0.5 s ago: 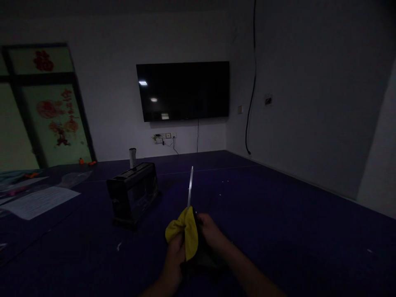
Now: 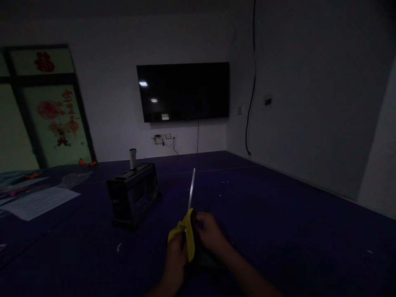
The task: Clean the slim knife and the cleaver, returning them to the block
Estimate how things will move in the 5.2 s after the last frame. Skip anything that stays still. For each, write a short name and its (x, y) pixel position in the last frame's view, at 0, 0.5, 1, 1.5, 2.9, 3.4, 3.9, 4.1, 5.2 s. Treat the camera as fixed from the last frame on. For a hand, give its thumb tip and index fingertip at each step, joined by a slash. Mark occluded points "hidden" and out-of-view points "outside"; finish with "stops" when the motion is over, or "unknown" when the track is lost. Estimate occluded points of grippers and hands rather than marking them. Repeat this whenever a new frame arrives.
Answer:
slim knife with black handle: (190, 204) (190, 204) (190, 207) (186, 208) (191, 211) (190, 210) (186, 208) (182, 209) (175, 209)
left hand: (193, 237)/(195, 232) (193, 238)/(195, 236) (192, 236)/(198, 238) (191, 232)/(193, 230) (189, 232)/(193, 253) (189, 230)/(194, 248) (190, 231)/(194, 233) (188, 230)/(191, 231) (188, 233)/(187, 227)

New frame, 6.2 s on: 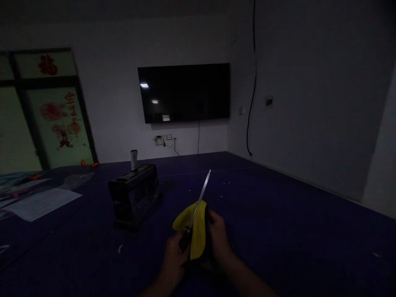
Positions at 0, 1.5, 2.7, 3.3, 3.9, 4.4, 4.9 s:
slim knife with black handle: (196, 210) (145, 143) (135, 143) (138, 144) (139, 158) stops
yellow and gray cloth: (197, 231) hidden (181, 260) (182, 261) (180, 257) (179, 258) (180, 254)
left hand: (198, 241)/(197, 237) (142, 133)/(140, 142) (135, 127)/(131, 134) (141, 129)/(137, 133) (143, 149)/(139, 155) (142, 159)/(138, 162) (142, 165)/(138, 169)

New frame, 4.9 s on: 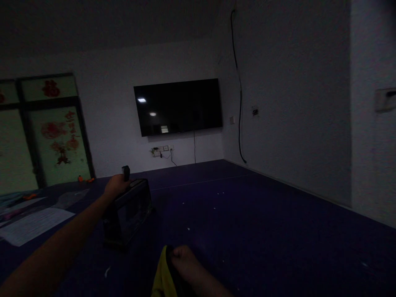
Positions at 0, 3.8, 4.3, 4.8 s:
yellow and gray cloth: (165, 274) (193, 239) (183, 242) (181, 246)
cleaver with gray handle: hidden (177, 221) (168, 226) (164, 229)
left hand: (131, 181)/(127, 185) (176, 260)/(185, 250) (181, 251)/(185, 253) (180, 251)/(181, 257)
right hand: (166, 259)/(166, 267) (194, 220)/(192, 224) (184, 227)/(184, 233) (182, 229)/(181, 237)

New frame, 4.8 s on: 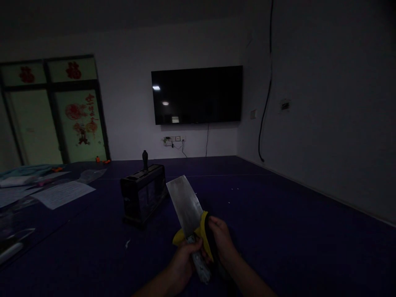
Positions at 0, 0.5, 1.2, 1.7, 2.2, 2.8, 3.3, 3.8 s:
yellow and gray cloth: (204, 234) (205, 234) (209, 230) (196, 224) (192, 225) (193, 225) stops
left hand: (202, 238)/(201, 243) (205, 242)/(208, 252) (205, 245)/(209, 260) (202, 243)/(205, 264) (196, 240)/(200, 242) (197, 241)/(202, 246) (198, 244)/(204, 254) (201, 245)/(203, 259)
right hand: (205, 218)/(202, 226) (205, 218)/(204, 226) (213, 215)/(212, 220) (199, 238)/(192, 233) (185, 257)/(177, 235) (192, 252)/(179, 238) (192, 250)/(181, 237) (194, 242)/(184, 237)

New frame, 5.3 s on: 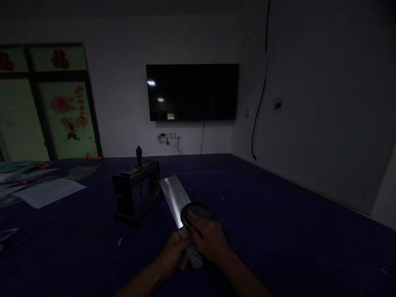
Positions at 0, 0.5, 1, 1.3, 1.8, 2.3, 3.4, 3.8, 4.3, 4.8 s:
yellow and gray cloth: (197, 216) (198, 216) (193, 217) (191, 217) (196, 214) (200, 212) (195, 211) (199, 210) (203, 210) (198, 210)
cleaver with gray handle: (179, 210) (182, 209) (187, 203) (185, 203) (182, 205) (185, 209) (189, 204) (186, 209) (186, 210) (194, 205)
left hand: (195, 232)/(199, 246) (198, 237)/(201, 254) (199, 239)/(202, 250) (199, 238)/(200, 255) (199, 237)/(200, 252) (200, 246)/(202, 256) (201, 243)/(205, 260) (200, 244)/(203, 251) (198, 243)/(199, 247) (203, 250)/(205, 262)
right hand: (194, 231)/(184, 216) (195, 231)/(187, 217) (189, 241)/(177, 229) (187, 241)/(176, 226) (191, 234)/(182, 216) (197, 225)/(190, 210) (188, 228)/(181, 210) (191, 223)/(188, 207) (195, 219)/(193, 204) (191, 225)/(183, 209)

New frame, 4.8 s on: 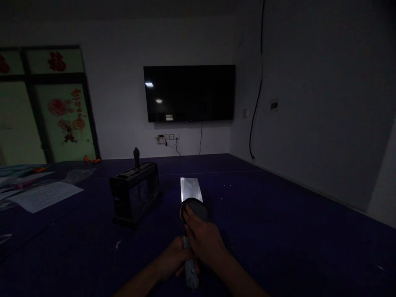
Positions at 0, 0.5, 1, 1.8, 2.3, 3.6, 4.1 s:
yellow and gray cloth: (194, 211) (196, 209) (197, 209) (203, 209) (205, 207) (201, 206) (204, 205)
cleaver with gray handle: (191, 206) (194, 206) (194, 205) (186, 215) (187, 216) (197, 208) (192, 214)
left hand: (200, 252)/(202, 264) (201, 251)/(204, 261) (199, 254)/(202, 258) (196, 246)/(194, 250) (196, 250)/(194, 253) (198, 257)/(197, 260) (196, 255)/(194, 260)
right hand: (188, 227)/(180, 211) (189, 224)/(182, 208) (189, 221)/(184, 207) (197, 217)/(193, 205) (199, 214)/(196, 203) (200, 223)/(188, 205) (203, 218)/(194, 202)

